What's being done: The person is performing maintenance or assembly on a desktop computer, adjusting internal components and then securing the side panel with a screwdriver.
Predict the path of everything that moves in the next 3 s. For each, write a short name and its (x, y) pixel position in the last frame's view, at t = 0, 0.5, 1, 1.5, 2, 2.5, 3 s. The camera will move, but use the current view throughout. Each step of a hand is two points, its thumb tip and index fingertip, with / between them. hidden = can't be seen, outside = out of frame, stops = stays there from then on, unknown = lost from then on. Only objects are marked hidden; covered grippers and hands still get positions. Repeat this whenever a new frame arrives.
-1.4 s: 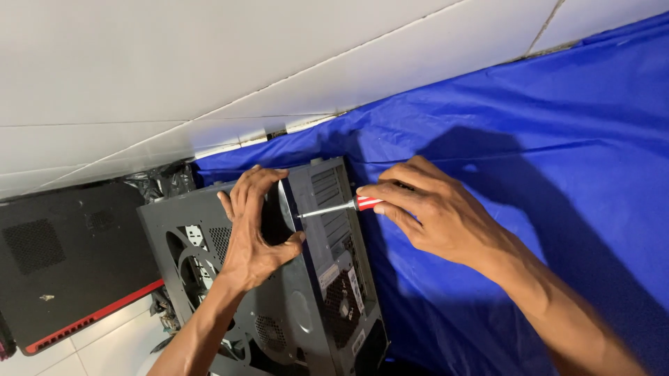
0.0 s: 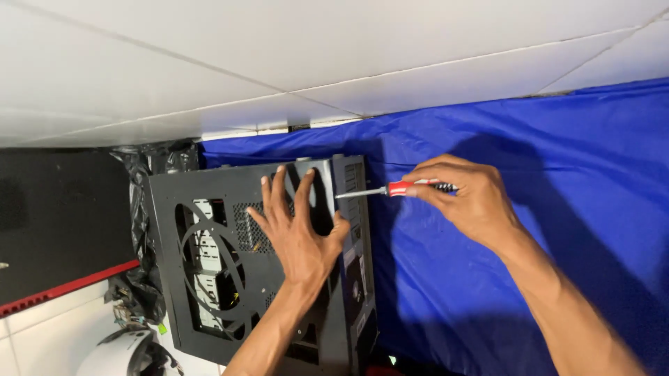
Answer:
screwdriver with stars-and-stripes handle: (396, 189) (388, 192) (387, 191) (385, 194) (387, 192) (383, 194) (380, 197)
left hand: (336, 220)/(310, 171) (333, 222)/(274, 170) (330, 223)/(275, 173) (331, 223)/(273, 174) (332, 221)/(273, 178) (331, 220)/(270, 181) (330, 220)/(266, 184)
right hand: (406, 188)/(405, 183) (406, 189)/(401, 181) (402, 188)/(397, 179) (400, 188)/(397, 178) (400, 183)/(402, 185) (397, 190)/(394, 190) (391, 203)/(390, 189)

